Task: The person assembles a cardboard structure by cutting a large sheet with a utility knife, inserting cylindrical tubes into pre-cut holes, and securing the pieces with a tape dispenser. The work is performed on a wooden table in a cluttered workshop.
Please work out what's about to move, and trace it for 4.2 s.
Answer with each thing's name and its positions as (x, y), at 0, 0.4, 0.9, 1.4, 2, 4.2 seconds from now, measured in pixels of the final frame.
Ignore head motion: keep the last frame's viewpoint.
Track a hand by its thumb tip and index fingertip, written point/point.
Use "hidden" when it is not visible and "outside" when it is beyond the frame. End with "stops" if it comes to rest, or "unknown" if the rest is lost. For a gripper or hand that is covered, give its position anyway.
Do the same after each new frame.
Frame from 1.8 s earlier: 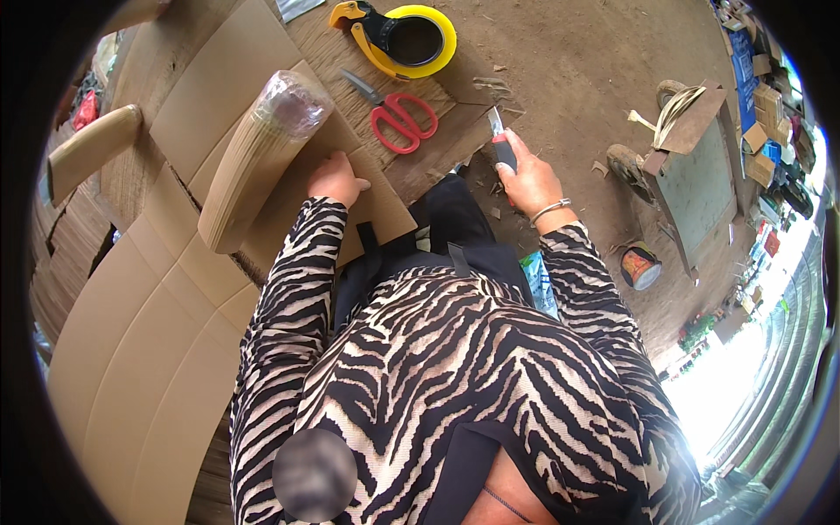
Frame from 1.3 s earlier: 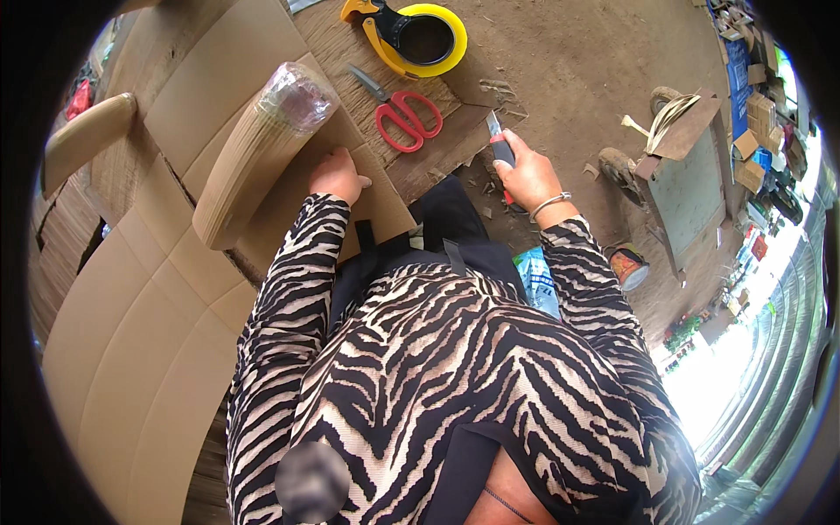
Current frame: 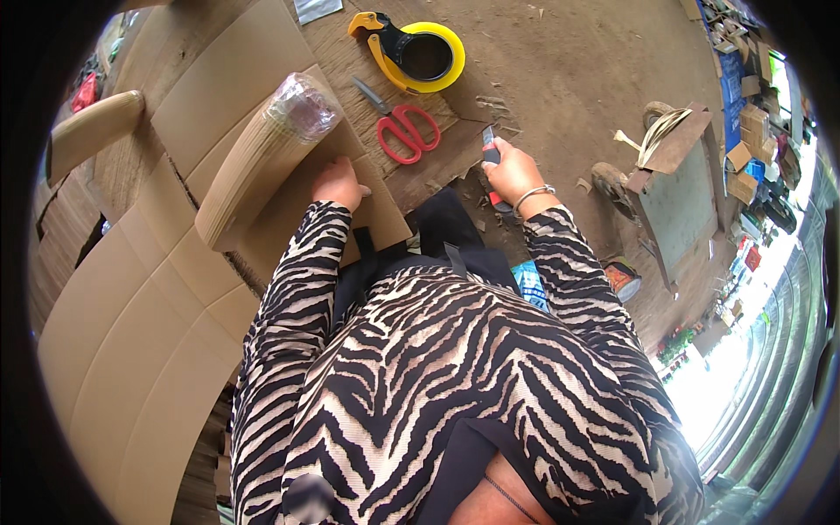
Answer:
red and black utility knife: (491, 157) (486, 158) (491, 163) (491, 162) (501, 157) (503, 170)
right hand: (484, 166)/(495, 141) (477, 163)/(488, 149) (486, 171)/(496, 140) (488, 177)/(499, 144) (494, 156)/(492, 146) (502, 186)/(515, 155)

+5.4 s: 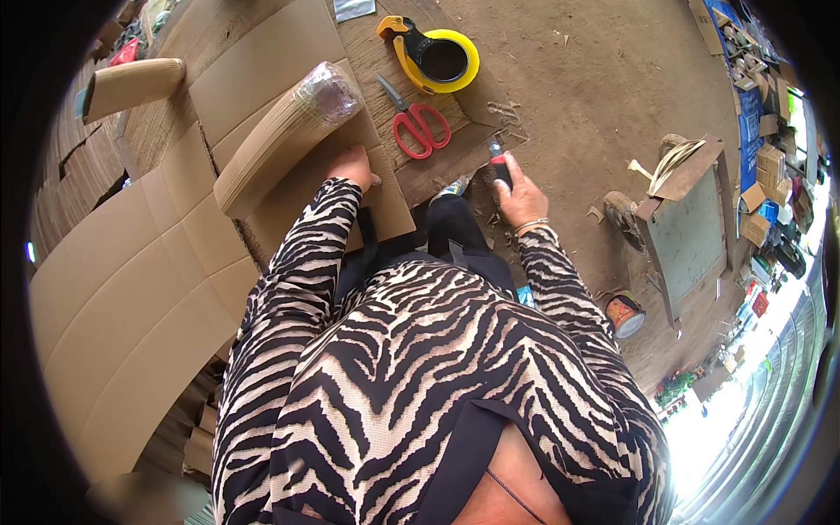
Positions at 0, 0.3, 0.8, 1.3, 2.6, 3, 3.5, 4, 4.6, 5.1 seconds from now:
red and black utility knife: (500, 168) (508, 156) (522, 155) (521, 157) (528, 158) (541, 126) (538, 114) (553, 145) (461, 151) (464, 129)
left hand: (376, 183)/(357, 158) (376, 183)/(357, 159) (374, 185)/(356, 160) (374, 185)/(353, 160) (372, 184)/(352, 160) (370, 186)/(350, 159) (369, 187)/(347, 161) (366, 188)/(346, 161) (381, 179)/(366, 163) (332, 130)/(312, 65)
right hand: (498, 183)/(511, 152) (511, 175)/(523, 143) (523, 169)/(526, 140) (525, 172)/(520, 145) (526, 171)/(532, 154) (524, 136)/(539, 130) (520, 119)/(525, 122) (529, 153)/(541, 141) (453, 161)/(469, 133) (428, 205)/(449, 192)

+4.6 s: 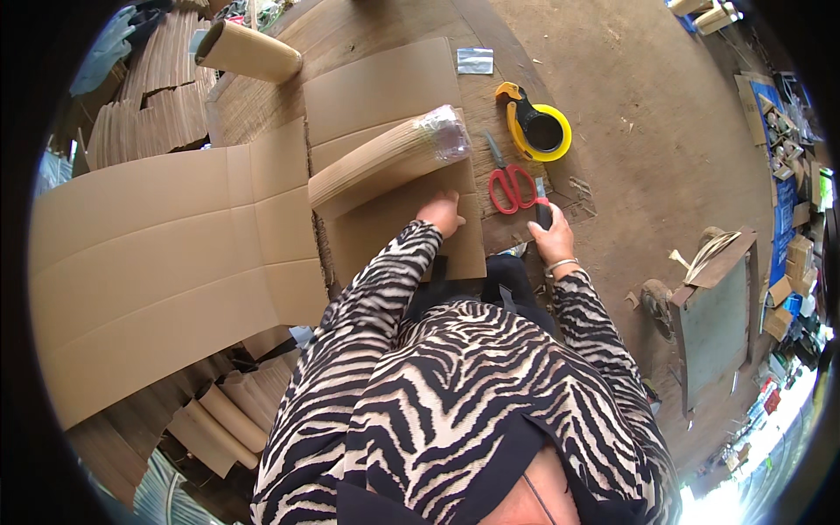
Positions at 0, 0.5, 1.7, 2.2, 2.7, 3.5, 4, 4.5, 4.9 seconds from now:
red and black utility knife: (543, 214) (549, 187) stops
small creased cardboard sheet: (390, 171) (390, 171) (392, 181) (382, 145) (381, 122) (384, 147) (388, 173) (396, 191) (408, 196)
plastic-wrapped tan cylindrical bundle: (388, 160) (395, 156) (400, 157) (399, 159) (393, 163) (439, 172) (458, 154) (438, 160) (460, 156)
left hand: (464, 224)/(453, 205) (438, 166)/(433, 103) (424, 181)/(440, 124) (429, 184)/(444, 128) (424, 135)/(441, 115) (421, 184)/(429, 127) (419, 180)/(419, 145) (424, 190)/(414, 158) (432, 190)/(427, 158)
right hand: (531, 222)/(549, 201) (498, 257)/(518, 251) (468, 269)/(472, 274) (450, 189)/(456, 194) (458, 202)/(451, 161) (452, 181)/(456, 141) (470, 191)/(491, 162) (441, 174)/(452, 130) (510, 142)/(536, 110)

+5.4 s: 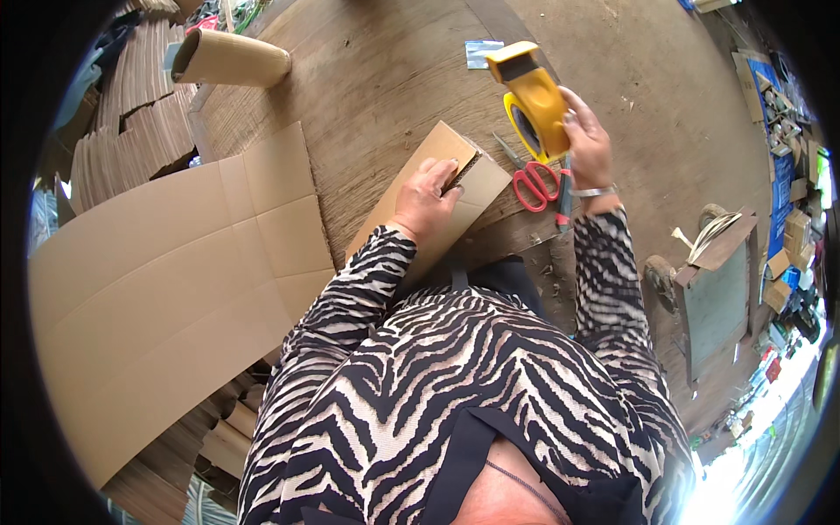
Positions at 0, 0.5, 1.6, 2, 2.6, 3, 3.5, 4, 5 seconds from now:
yellow tape dispenser: (532, 105) (501, 192) (496, 204) (485, 192) (496, 191) (504, 187) (498, 205) (501, 198) (543, 212)
small creased cardboard sheet: (429, 203) (422, 208) (428, 198) (438, 202) (429, 204) (409, 204) (411, 213) (431, 214) (436, 204)
left hand: (459, 191)/(455, 166) (460, 188)/(461, 168) (446, 124)/(447, 131) (452, 128)/(449, 132) (457, 148)/(451, 131) (475, 192)/(466, 152) (466, 172)/(446, 145) (467, 170)/(442, 143) (480, 156)/(451, 147)
right hand: (561, 115)/(559, 91) (504, 225)/(531, 174) (510, 244)/(509, 191) (505, 233)/(497, 177) (513, 222)/(506, 167) (517, 213)/(517, 164) (506, 220)/(504, 168) (510, 226)/(504, 189) (539, 207)/(550, 178)

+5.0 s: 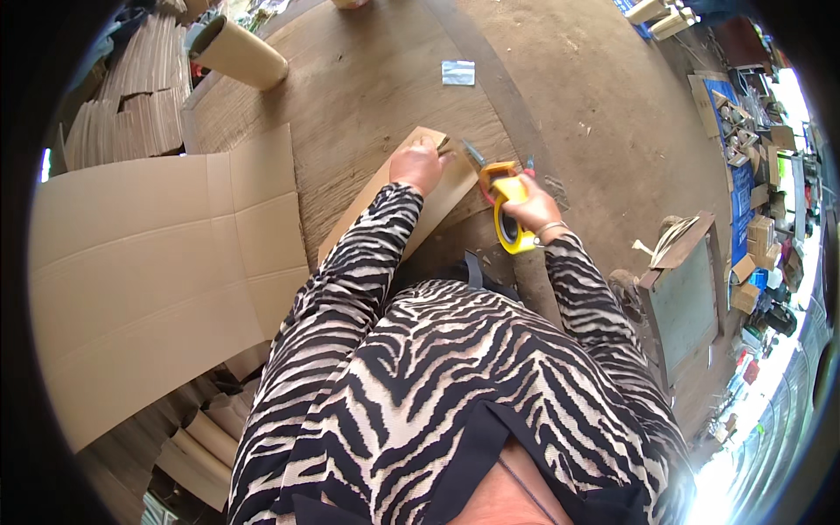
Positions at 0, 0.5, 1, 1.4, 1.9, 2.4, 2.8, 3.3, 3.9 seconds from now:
yellow tape dispenser: (508, 206) (496, 183) (464, 221) (421, 248) (430, 253) (428, 257) (434, 253) (433, 255) (430, 258)
small creased cardboard sheet: (409, 198) (396, 201) (387, 201) (374, 196) (396, 207) (402, 209) (408, 205) stops
left hand: (451, 154)/(425, 148) (426, 181)/(404, 155) (390, 224)/(380, 204) (393, 202)/(400, 205) (359, 159)/(361, 164) (364, 164)/(366, 169) (376, 170)/(379, 174) (362, 165)/(364, 169) (373, 180)/(373, 182)
right hand: (504, 200)/(513, 177) (495, 189)/(523, 169) (473, 251)/(488, 203) (452, 283)/(434, 237) (450, 287)/(439, 241) (447, 290)/(437, 242) (457, 285)/(446, 238) (453, 290)/(441, 239) (448, 291)/(437, 243)

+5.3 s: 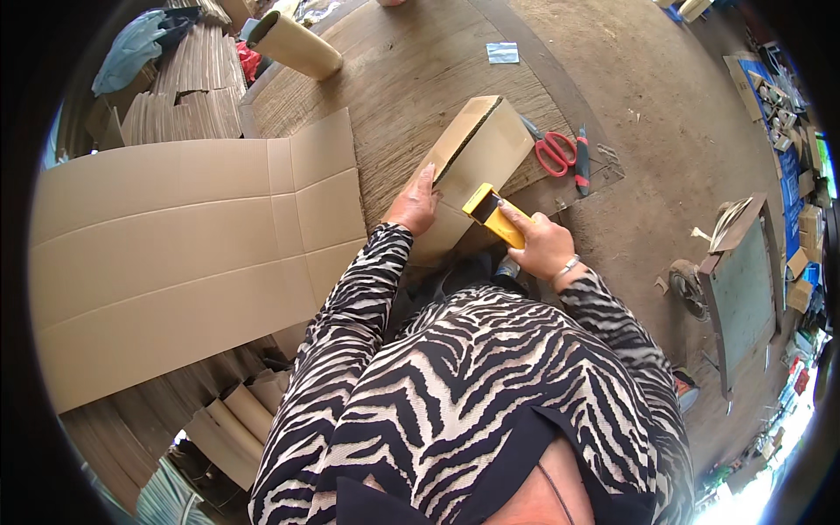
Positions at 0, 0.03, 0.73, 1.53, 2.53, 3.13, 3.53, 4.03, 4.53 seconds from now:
yellow tape dispenser: (495, 217) (495, 214) (457, 189) (420, 153) (453, 178) (397, 136) (490, 108) (474, 131) (474, 131)
small creased cardboard sheet: (462, 171) (463, 169) (463, 154) (422, 124) (371, 116) (374, 111) (384, 112) (377, 109) (373, 108)
left hand: (439, 195)/(430, 166) (441, 194)/(431, 165) (431, 136)/(412, 140) (398, 104)/(392, 119) (338, 71)/(333, 91) (339, 69)/(333, 89) (348, 71)/(341, 94) stops
right hand: (514, 249)/(502, 205) (511, 245)/(500, 203) (474, 225)/(464, 186) (439, 186)/(422, 147) (474, 211)/(456, 167) (414, 149)/(414, 145) (480, 138)/(473, 104) (426, 72)/(409, 63) (413, 68)/(410, 62)

